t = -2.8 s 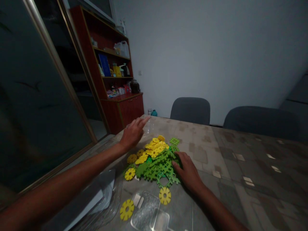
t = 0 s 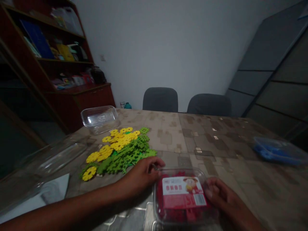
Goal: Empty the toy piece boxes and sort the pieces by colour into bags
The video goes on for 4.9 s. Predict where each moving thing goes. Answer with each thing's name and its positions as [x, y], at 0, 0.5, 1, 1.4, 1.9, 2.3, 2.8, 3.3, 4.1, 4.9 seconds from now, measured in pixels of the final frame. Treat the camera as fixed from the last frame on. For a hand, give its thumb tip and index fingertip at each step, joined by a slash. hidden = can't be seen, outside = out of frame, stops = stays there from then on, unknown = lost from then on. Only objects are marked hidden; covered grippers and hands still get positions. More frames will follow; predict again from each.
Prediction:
clear plastic box (red pieces): [182, 201] [166, 205] [163, 216] [161, 212] [160, 218] [159, 221] [161, 219] [160, 224] [158, 227] [153, 223]
clear lid with red printed label: [183, 191] [165, 196] [166, 204] [164, 204] [159, 211] [159, 214] [161, 214] [160, 220] [158, 224] [154, 221]
red toy pieces: [182, 209] [165, 212] [161, 220] [159, 223] [156, 226] [156, 229] [154, 228] hidden hidden hidden
left hand: [163, 176]/[166, 170] [146, 178]/[150, 178] [173, 197]/[170, 182] [175, 208]/[168, 187] [163, 199]/[163, 192] [163, 200]/[160, 190] [138, 195]/[139, 191] [137, 202]/[139, 196] [140, 205]/[139, 201] [136, 204]/[138, 199]
right hand: [206, 186]/[206, 189] [178, 170]/[180, 176] [175, 173]/[179, 182] [175, 183]/[182, 191] [178, 193]/[184, 193] [181, 192]/[184, 194] [179, 197]/[181, 198] [175, 207]/[178, 204] [173, 206]/[170, 205] [166, 204]/[164, 201]

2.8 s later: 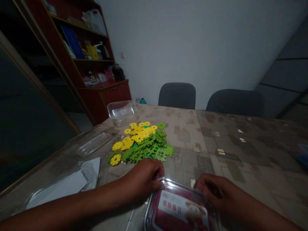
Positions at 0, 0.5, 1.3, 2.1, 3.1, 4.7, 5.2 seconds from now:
clear plastic box (red pieces): [182, 214] [182, 218] [181, 221] [175, 216] [174, 212] [179, 207] [176, 203]
clear lid with red printed label: [182, 209] [182, 215] [181, 218] [176, 213] [177, 209] [183, 202] [179, 199]
red toy pieces: [176, 220] hidden hidden hidden hidden [173, 210] [169, 208]
left hand: [158, 186]/[159, 183] [158, 192]/[159, 187] [162, 196]/[161, 192] [157, 194]/[160, 191] [160, 194]/[163, 186] [166, 171]/[169, 172] [172, 172]/[170, 175]
right hand: [200, 197]/[203, 198] [198, 205]/[201, 203] [195, 204]/[191, 203] [186, 200]/[185, 197] [187, 194]/[190, 194] [189, 183]/[199, 190] [195, 199]/[206, 202]

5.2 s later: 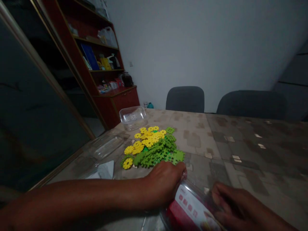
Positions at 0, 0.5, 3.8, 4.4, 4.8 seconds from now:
clear plastic box (red pieces): [190, 212] [193, 209] hidden [142, 132] [139, 129]
clear lid with red printed label: [193, 208] [198, 205] [84, 194] [67, 204] [67, 204]
red toy pieces: [183, 217] [188, 213] hidden [144, 133] [142, 130]
left hand: [184, 179]/[182, 181] [188, 173]/[183, 185] [103, 179]/[116, 168] [134, 128]/[137, 118] [135, 129]/[134, 116]

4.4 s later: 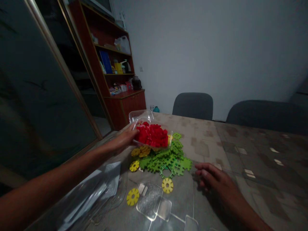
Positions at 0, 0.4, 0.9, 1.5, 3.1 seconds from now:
clear plastic box (red pieces): [153, 135] [148, 132] [138, 123] [110, 130] [116, 142]
red toy pieces: [153, 136] [150, 133] [149, 147] stops
left hand: [144, 131]/[147, 122] [144, 132]/[144, 119] [123, 126]/[125, 111] [100, 129]/[99, 120] [269, 227]/outside
right hand: [199, 168]/[195, 168] [198, 175]/[194, 175] [194, 178]/[190, 180] [193, 181]/[189, 183] outside

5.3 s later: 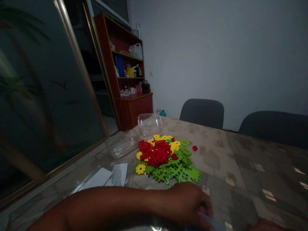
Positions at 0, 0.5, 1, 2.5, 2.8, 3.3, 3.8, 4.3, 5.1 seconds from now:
clear plastic box (blue pieces): [209, 225] [202, 223] outside outside outside [206, 223] outside outside [212, 229]
plain translucent lid: [210, 223] [203, 220] outside [209, 229] [210, 230] [207, 219] [210, 230] [210, 226] [215, 218]
blue toy pieces: hidden [200, 228] outside outside outside [204, 225] outside outside outside
left hand: outside/[211, 224] outside/[191, 215] [193, 220]/[192, 206] [192, 207]/[191, 193] [191, 210]/[189, 194] [191, 201]/[190, 192] [191, 197]/[188, 191] [212, 192]/[200, 194] [216, 217]/[209, 204]

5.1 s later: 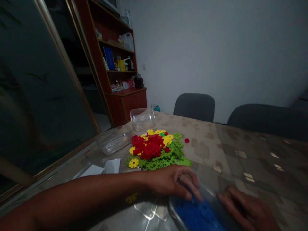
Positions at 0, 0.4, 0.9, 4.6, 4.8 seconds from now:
clear plastic box (blue pieces): [200, 210] [207, 217] [203, 213] [187, 187] [175, 173]
plain translucent lid: [202, 201] [210, 209] [208, 207] [83, 187] [83, 187]
blue toy pieces: [197, 215] [203, 217] [200, 211] [182, 185] [172, 172]
left hand: [201, 200]/[196, 189] [206, 188]/[200, 187] [199, 169]/[194, 175] [156, 176]/[163, 165] [161, 159]/[167, 152]
right hand: [217, 196]/[229, 213] [218, 193]/[230, 209] [228, 211]/[240, 219] [209, 183]/[200, 176] [202, 173]/[193, 167]

